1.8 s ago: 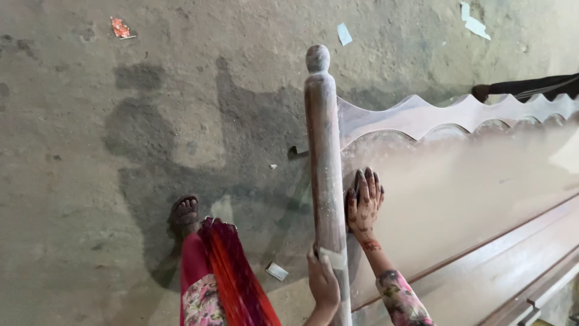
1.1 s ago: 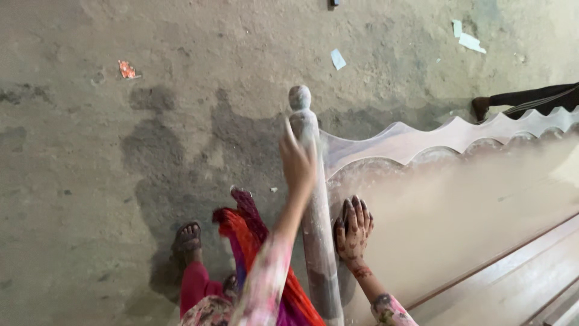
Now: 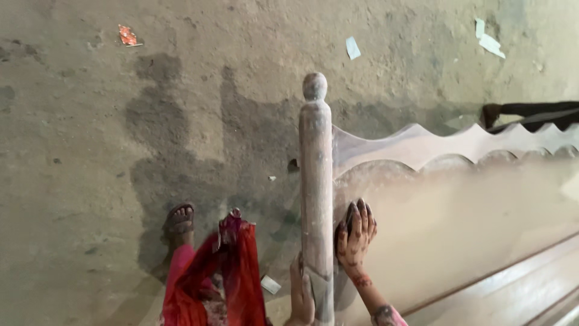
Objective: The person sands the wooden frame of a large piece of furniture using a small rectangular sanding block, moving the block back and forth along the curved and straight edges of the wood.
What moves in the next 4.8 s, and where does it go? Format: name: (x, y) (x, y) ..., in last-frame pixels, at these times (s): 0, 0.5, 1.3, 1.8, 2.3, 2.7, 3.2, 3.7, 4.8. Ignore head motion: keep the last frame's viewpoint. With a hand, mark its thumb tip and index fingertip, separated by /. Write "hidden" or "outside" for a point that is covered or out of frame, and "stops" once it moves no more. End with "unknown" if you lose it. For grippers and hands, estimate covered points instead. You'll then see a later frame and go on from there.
pale blue-white sandpaper piece: (316, 281) (312, 162) (311, 172) (328, 166) (329, 183) outside (349, 216) (317, 307) outside
small dark flat scraper: (346, 221) (349, 226) (343, 221) (346, 214) (355, 186) (347, 251) outside hidden hidden
left hand: (304, 249)/(295, 229) (312, 165)/(294, 147) (321, 172)/(294, 149) (330, 163)/(306, 135) (338, 184)/(301, 154) outside/(296, 304) (343, 211)/(335, 189) (311, 322)/(320, 314) outside
right hand: (343, 223)/(354, 203) (345, 230)/(358, 208) (337, 226)/(351, 206) (343, 219)/(354, 202) (352, 194)/(372, 183) (367, 295)/(366, 267) outside outside outside

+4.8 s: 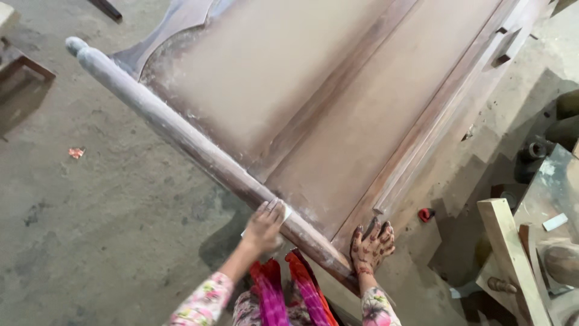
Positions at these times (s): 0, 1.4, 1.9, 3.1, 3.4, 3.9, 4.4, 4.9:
pale blue-white sandpaper piece: (275, 214) (225, 187) (264, 184) (246, 186) (241, 186) (228, 189) (223, 185) (219, 184)
small dark flat scraper: hidden hidden hidden hidden hidden hidden (305, 210) (262, 184)
left hand: (284, 231)/(280, 205) (238, 185)/(238, 174) (278, 188)/(276, 184) (246, 186)/(249, 176) (243, 186)/(245, 176) (241, 193)/(246, 182) (230, 190)/(237, 181) (224, 194)/(232, 179)
right hand: (359, 230)/(378, 222) (345, 229)/(363, 218) (304, 209)/(322, 196) (355, 231)/(375, 223) (355, 232)/(374, 222) (360, 237)/(379, 229) (305, 214)/(307, 199) (262, 192)/(255, 177)

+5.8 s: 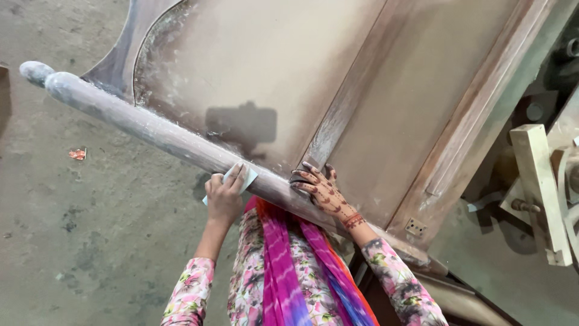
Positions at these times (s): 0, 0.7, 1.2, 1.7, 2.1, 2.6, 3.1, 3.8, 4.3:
pale blue-white sandpaper piece: (237, 178) (237, 176) (237, 177) (237, 177) (237, 179) (261, 183) (292, 202) (280, 194) (285, 193)
small dark flat scraper: (299, 181) (301, 178) (300, 177) (298, 177) (300, 177) (317, 188) (318, 187) (316, 190) (311, 196)
left hand: (236, 187)/(245, 167) (234, 187)/(243, 167) (236, 187)/(243, 167) (234, 187)/(244, 167) (235, 189)/(245, 170) (270, 192)/(273, 179) (296, 207)/(297, 193) (292, 200)/(290, 187) (291, 197)/(292, 190)
right hand: (316, 195)/(294, 187) (316, 196)/(295, 186) (314, 195)/(294, 185) (314, 195)/(296, 185) (311, 197)/(295, 186) (324, 207)/(312, 194) (322, 208)/(316, 189) (321, 203)/(314, 188) (309, 211)/(310, 189)

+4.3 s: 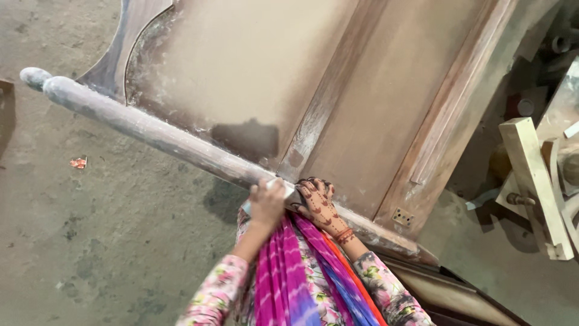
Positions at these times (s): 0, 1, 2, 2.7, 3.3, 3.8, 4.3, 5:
pale blue-white sandpaper piece: (273, 191) (262, 178) (329, 214) (280, 188) (256, 183) (277, 181) (282, 178) (236, 159)
small dark flat scraper: (299, 193) hidden (344, 210) (348, 211) (351, 215) stops
left hand: (279, 195)/(280, 188) (263, 181)/(270, 179) (314, 225)/(329, 207) (277, 202)/(285, 180) (259, 202)/(268, 176) (285, 198)/(291, 176) (282, 187)/(282, 179) (270, 169)/(271, 170)
right hand: (298, 209)/(298, 186) (303, 213)/(310, 191) (337, 219)/(347, 201) (343, 221)/(350, 202) stops

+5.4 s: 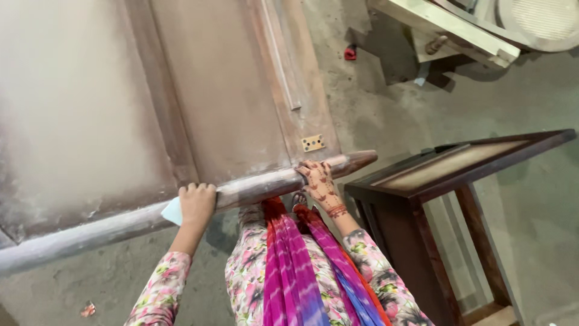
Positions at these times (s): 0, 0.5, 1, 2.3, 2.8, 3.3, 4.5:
pale blue-white sandpaper piece: (175, 210) (183, 209) (193, 206) (250, 181) (252, 188) (257, 192) (240, 207)
left hand: (211, 194)/(210, 195) (220, 191)/(219, 188) (233, 186)/(236, 177) (293, 183)/(283, 161) (291, 184)/(289, 179) (289, 183)/(288, 173) (269, 201)/(268, 187)

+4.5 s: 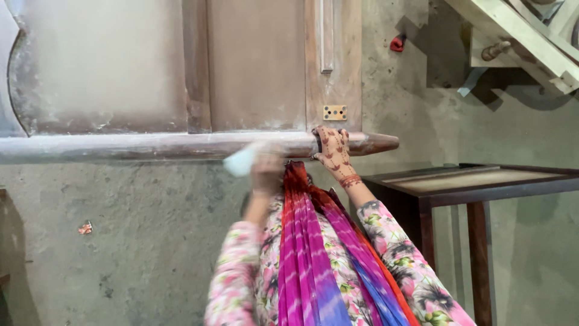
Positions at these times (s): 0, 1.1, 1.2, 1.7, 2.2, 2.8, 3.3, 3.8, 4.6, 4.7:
pale blue-white sandpaper piece: (246, 159) (229, 166) (271, 161) (154, 168) (222, 164) (123, 175) (208, 153) (233, 146) (241, 148) (292, 147)
small dark flat scraper: (318, 143) (321, 146) (322, 147) (336, 180) (349, 210) (345, 179) (341, 151) stops
left hand: (277, 160)/(278, 146) (253, 169)/(242, 146) (294, 176)/(297, 154) (163, 166)/(162, 147) (248, 167)/(253, 145) (141, 170)/(134, 146) (243, 171)/(249, 153) (247, 155)/(254, 139) (253, 161)/(250, 135) (290, 158)/(287, 122)
right hand: (315, 156)/(316, 134) (320, 157)/(318, 136) (320, 158)/(319, 137) (320, 168)/(325, 147) (343, 210)/(352, 196) (327, 224)/(331, 211) (339, 160)/(345, 141) (333, 157)/(350, 136) stops

